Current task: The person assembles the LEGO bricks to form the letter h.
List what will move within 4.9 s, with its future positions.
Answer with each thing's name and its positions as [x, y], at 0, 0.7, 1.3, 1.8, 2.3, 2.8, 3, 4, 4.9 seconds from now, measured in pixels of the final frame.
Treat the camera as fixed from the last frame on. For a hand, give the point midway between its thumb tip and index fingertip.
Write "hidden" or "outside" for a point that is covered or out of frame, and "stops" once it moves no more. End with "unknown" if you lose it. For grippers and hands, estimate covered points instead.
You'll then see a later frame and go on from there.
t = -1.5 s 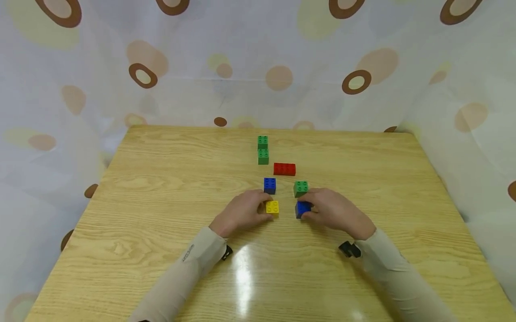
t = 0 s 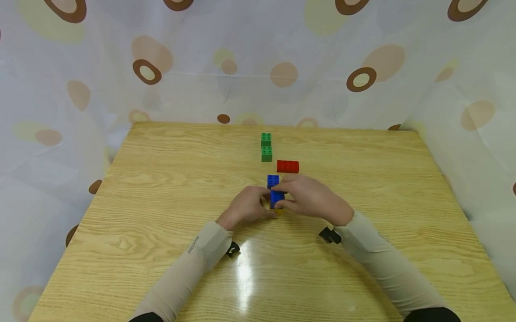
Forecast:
blue square brick: [277, 199] [277, 198] [277, 198] [276, 199] [275, 201] [260, 207] [249, 204] [220, 185] [220, 185]
left hand: [281, 207] [281, 207] [281, 207] [283, 206] [281, 206] [266, 211] [256, 208] [231, 187] [282, 178]
right hand: [279, 198] [279, 200] [278, 200] [278, 198] [281, 195] [310, 185] stops

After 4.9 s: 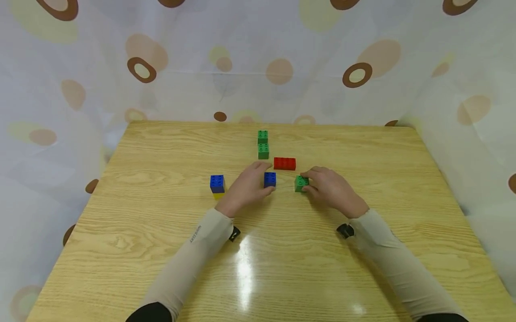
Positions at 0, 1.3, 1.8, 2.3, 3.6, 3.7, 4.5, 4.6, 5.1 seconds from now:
blue square brick: [270, 180] [287, 194] [286, 195] [287, 199] stops
green square brick: [302, 183] [297, 176] [291, 179] [287, 188] stops
left hand: [279, 175] [293, 194] stops
right hand: [307, 182] [304, 175] [298, 180] [293, 188] stops

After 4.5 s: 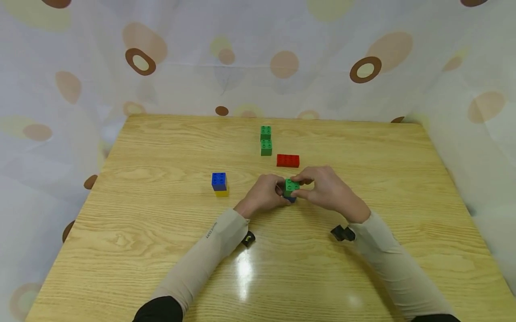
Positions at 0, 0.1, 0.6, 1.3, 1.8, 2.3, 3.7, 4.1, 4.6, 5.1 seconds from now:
yellow square brick: [221, 193] [221, 193] [221, 193] [223, 193] [224, 193] hidden [268, 205] hidden hidden hidden
blue square brick: [218, 182] [218, 182] [218, 182] [218, 182] [219, 182] [221, 181] [267, 191] [272, 193] stops
blue square brick: [291, 199] [291, 199] [290, 200] [288, 200] [288, 200] [288, 200] [305, 208] stops
green square brick: [291, 187] [292, 188] [292, 187] [291, 188] [291, 188] [291, 187] [307, 195] stops
left hand: [294, 197] [294, 197] [294, 193] [238, 175] [229, 180] [231, 181] [275, 191] [279, 193] stops
right hand: [296, 188] [296, 188] [297, 188] [299, 185] [296, 186] [295, 187] [310, 194] [309, 197] [308, 198] [306, 174]

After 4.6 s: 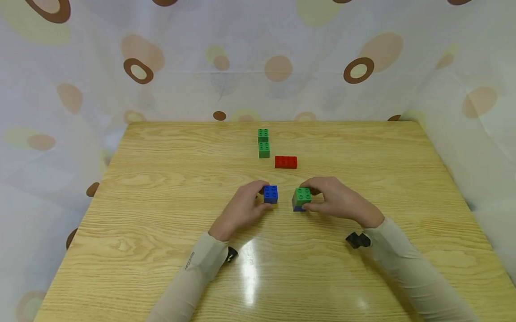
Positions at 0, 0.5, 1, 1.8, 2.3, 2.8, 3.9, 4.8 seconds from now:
blue square brick: [270, 194] [271, 194] [273, 195] [278, 196] [280, 197] [280, 199] [283, 203] [283, 204]
long red brick: [285, 162] [285, 162] [285, 162] [287, 161] [290, 157] [289, 185] [290, 192] [290, 193]
left hand: [277, 195] [277, 196] [281, 199] [284, 203] stops
right hand: [306, 198] [302, 174] [294, 151] [292, 162] [296, 161] [295, 186] [297, 196] [297, 197]

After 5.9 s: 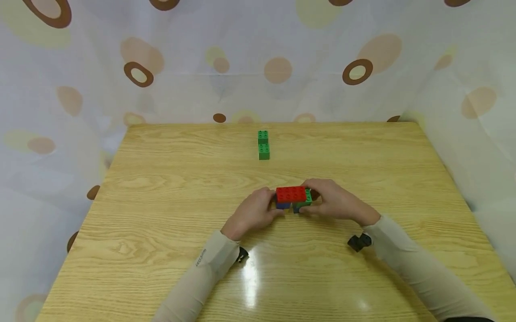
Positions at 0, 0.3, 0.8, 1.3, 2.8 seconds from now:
blue square brick: [283, 205] [284, 205] [296, 197] [301, 196] [301, 194]
blue square brick: [297, 210] [297, 210] [309, 202] [313, 202] [314, 200]
green square brick: [306, 199] [308, 199] [320, 191] [325, 191] [325, 190]
long red brick: [291, 194] [291, 194] [304, 185] [309, 185] [310, 184]
green square brick: [264, 152] [264, 152] [264, 152] [264, 153] [300, 165]
left hand: [289, 205] [288, 205] [272, 169] [272, 150] [309, 166]
right hand: [302, 202] [304, 201] [316, 195] [325, 196] [321, 195]

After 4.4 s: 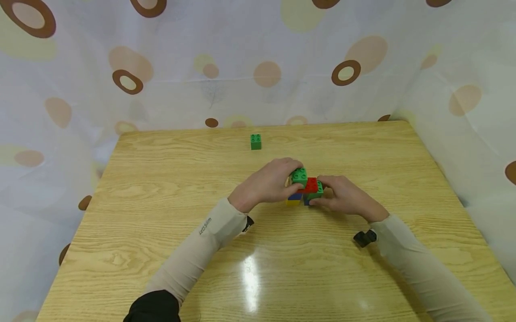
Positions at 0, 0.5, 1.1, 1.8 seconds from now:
left hand: [308, 180] [306, 183] [306, 183] [294, 171]

